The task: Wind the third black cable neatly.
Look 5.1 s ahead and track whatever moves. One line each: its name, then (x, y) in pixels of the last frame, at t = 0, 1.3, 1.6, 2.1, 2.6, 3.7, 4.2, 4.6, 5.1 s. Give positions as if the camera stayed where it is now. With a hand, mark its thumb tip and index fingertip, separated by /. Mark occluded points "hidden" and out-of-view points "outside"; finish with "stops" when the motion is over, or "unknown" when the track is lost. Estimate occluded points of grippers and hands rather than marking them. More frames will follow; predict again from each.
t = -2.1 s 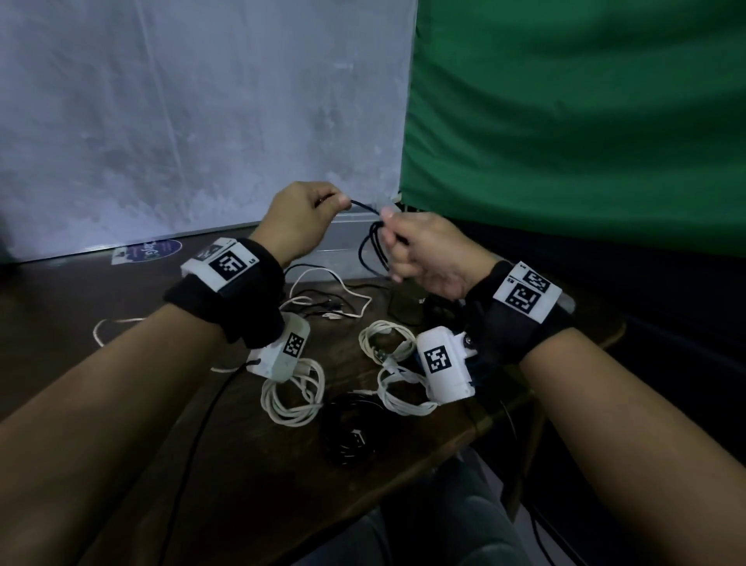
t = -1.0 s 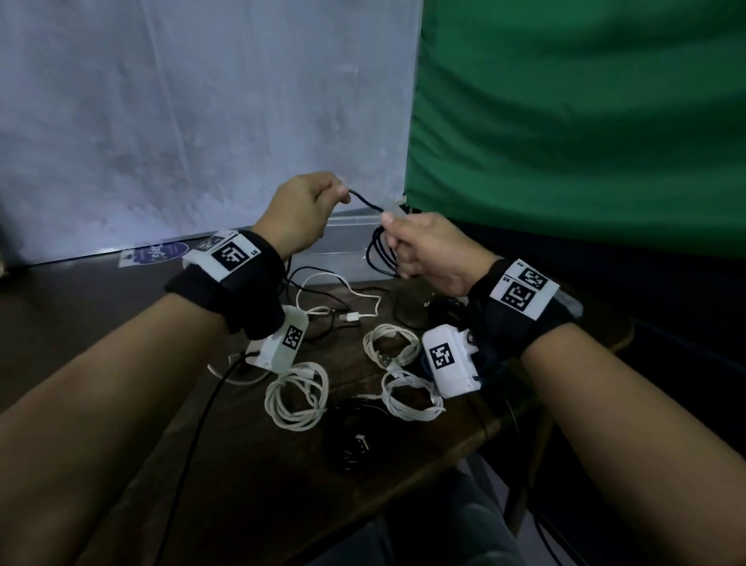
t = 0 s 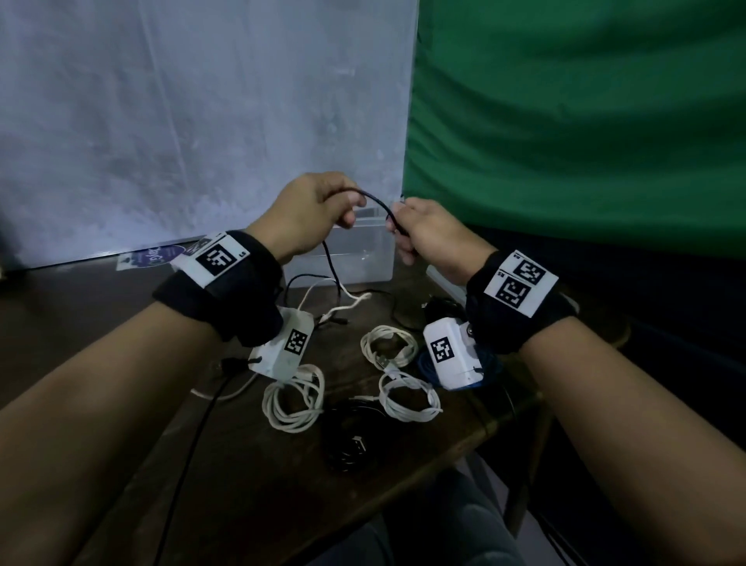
black USB cable: (387, 212) (375, 251) (399, 196) (420, 183) (392, 223) (399, 189) (396, 205) (390, 204) (374, 256)
left hand: (353, 192)/(362, 201) (343, 205)/(350, 222) (355, 238)/(358, 254) (349, 260)/(342, 271) (342, 209)/(347, 221) (394, 313)/(389, 303) (341, 214)/(332, 213) (380, 234)/(392, 230) (367, 204)/(373, 235)
right hand: (390, 202)/(389, 228) (369, 211)/(384, 243) (421, 158)/(420, 184) (453, 157)/(444, 174) (410, 191)/(406, 211) (434, 160)/(426, 178) (422, 171)/(417, 191) (415, 173)/(405, 194) (374, 211)/(370, 227)

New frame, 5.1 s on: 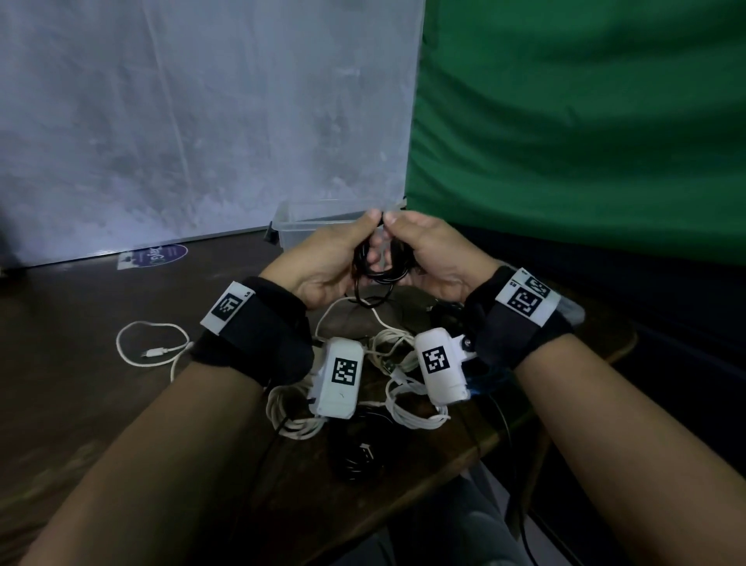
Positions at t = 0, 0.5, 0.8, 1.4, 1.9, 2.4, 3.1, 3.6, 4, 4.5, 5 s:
black USB cable: (382, 259) (367, 261) (374, 251) (356, 231) (369, 255) (377, 260) (376, 259) (379, 249) (387, 250) (390, 263) (380, 260)
left hand: (376, 206)/(382, 238) (367, 214)/(366, 240) (359, 212)/(358, 231) (326, 205)/(337, 222) (348, 222)/(359, 241) (365, 230)/(354, 239) (365, 224)/(362, 231) (365, 207)/(359, 224) (359, 208)/(389, 226) (372, 233)/(387, 236) (348, 224)/(368, 229)
right hand: (383, 213)/(378, 229) (384, 245)/(365, 244) (387, 223)/(390, 217) (416, 201)/(407, 195) (420, 201)/(417, 188) (405, 234)/(404, 226) (390, 237)/(387, 231) (390, 225)/(385, 218) (397, 224)/(400, 213) (389, 230)/(386, 229) (380, 235)/(371, 247)

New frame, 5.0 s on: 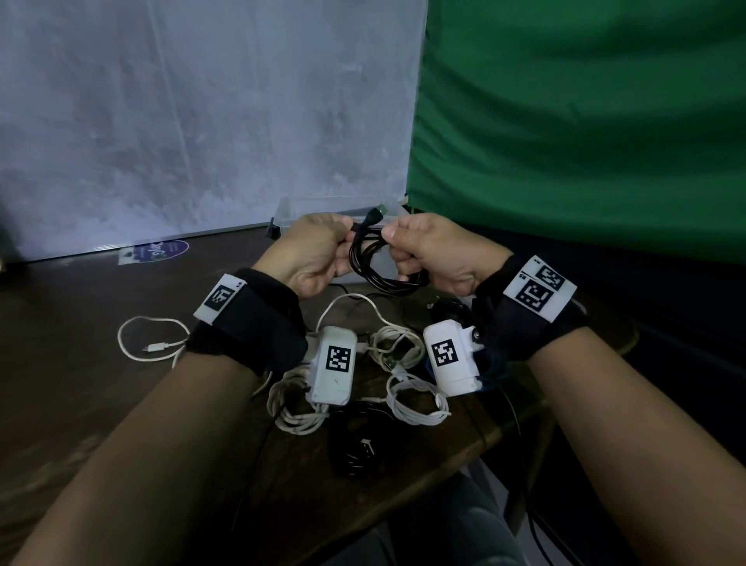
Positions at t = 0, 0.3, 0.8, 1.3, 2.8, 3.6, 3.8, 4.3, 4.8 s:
black USB cable: (381, 257) (387, 262) (409, 239) (399, 251) (395, 254) (393, 260) (392, 261) (395, 249) (393, 239)
left hand: (350, 221)/(370, 225) (376, 221)/(378, 223) (350, 206)/(352, 207) (381, 223)/(377, 234) (373, 214)/(368, 228) (376, 237)/(377, 241) (372, 240)/(375, 243) (378, 228)/(378, 224) (389, 228)/(396, 222)
right hand: (381, 231)/(373, 243) (386, 229)/(387, 245) (428, 216)/(435, 221) (416, 226)/(419, 227) (404, 222)/(404, 233) (399, 228)/(403, 236) (394, 230)/(399, 239) (403, 217)/(407, 226) (403, 208)/(393, 217)

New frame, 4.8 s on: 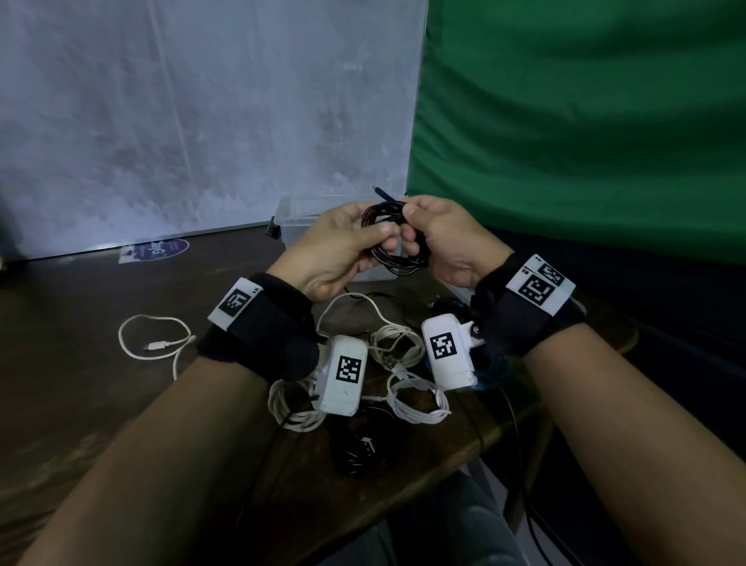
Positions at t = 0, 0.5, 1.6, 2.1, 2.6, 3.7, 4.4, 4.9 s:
black USB cable: (394, 238) (379, 247) (369, 275) (368, 256) (376, 256) (368, 252) (369, 249) (368, 259)
left hand: (390, 227)/(396, 220) (373, 200)/(371, 215) (384, 242)/(380, 250) (368, 216)/(373, 232) (375, 218)/(376, 226) (363, 225)/(354, 226) (364, 221)/(358, 229) (358, 230)/(357, 235)
right hand: (404, 207)/(393, 216) (397, 220)/(396, 226) (405, 215)/(401, 206) (410, 191)/(399, 212) (387, 225)/(401, 230) (398, 219)/(402, 219) (400, 204)/(394, 204) (395, 241)/(398, 242)

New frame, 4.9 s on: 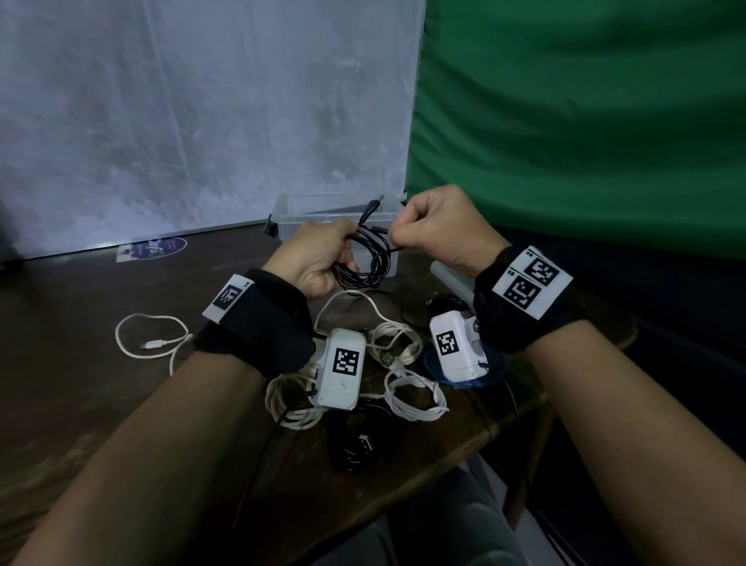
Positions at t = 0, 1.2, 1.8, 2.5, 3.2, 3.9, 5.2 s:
black USB cable: (365, 257) (375, 250) (380, 249) (386, 236) (395, 241) (391, 252) (380, 250)
left hand: (355, 227)/(354, 232) (370, 208)/(374, 216) (369, 208)/(367, 215) (370, 212)/(354, 218) (370, 207)/(372, 219) (385, 233)/(388, 232) (372, 229)/(373, 222)
right hand: (391, 238)/(395, 239) (377, 217)/(401, 215) (379, 220)/(388, 223) (395, 233)/(380, 217) (406, 210)/(389, 208) (391, 229)/(379, 222) (382, 233)/(378, 230)

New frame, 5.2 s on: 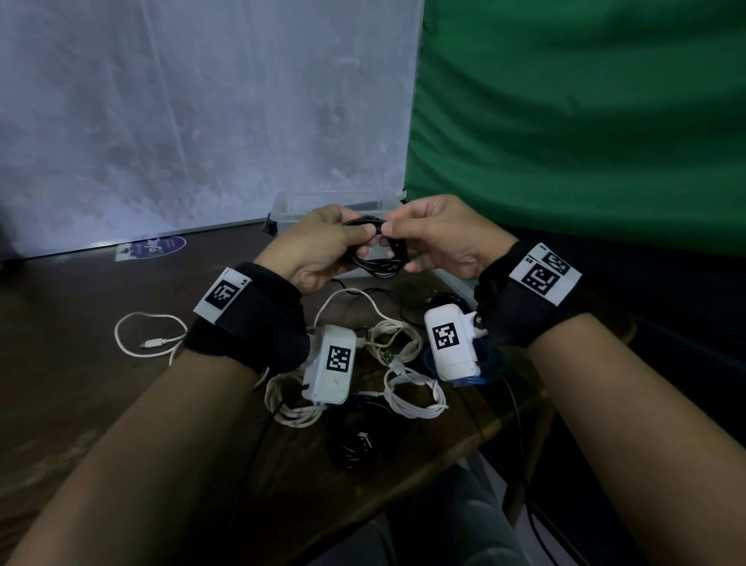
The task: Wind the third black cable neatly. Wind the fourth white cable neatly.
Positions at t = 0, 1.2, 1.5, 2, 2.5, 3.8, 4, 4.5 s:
black USB cable: (379, 247) (407, 278) (396, 278) (366, 311) stops
white USB cable: (152, 336) (358, 303) (319, 248) (295, 225) (336, 215) (365, 193) (382, 228) (367, 195)
left hand: (371, 227)/(372, 220) (354, 299)/(353, 301) (322, 239)/(319, 246) (307, 177)/(302, 187) (336, 213)/(332, 226) (346, 198)/(352, 207) (363, 263)/(374, 252) (351, 184)/(353, 204)
right hand: (381, 231)/(377, 227) (424, 273)/(415, 269) (412, 274)/(410, 265) (388, 286)/(383, 288) (386, 171)/(374, 181) (385, 180)/(386, 201) (403, 171)/(394, 181) (381, 200)/(370, 219)

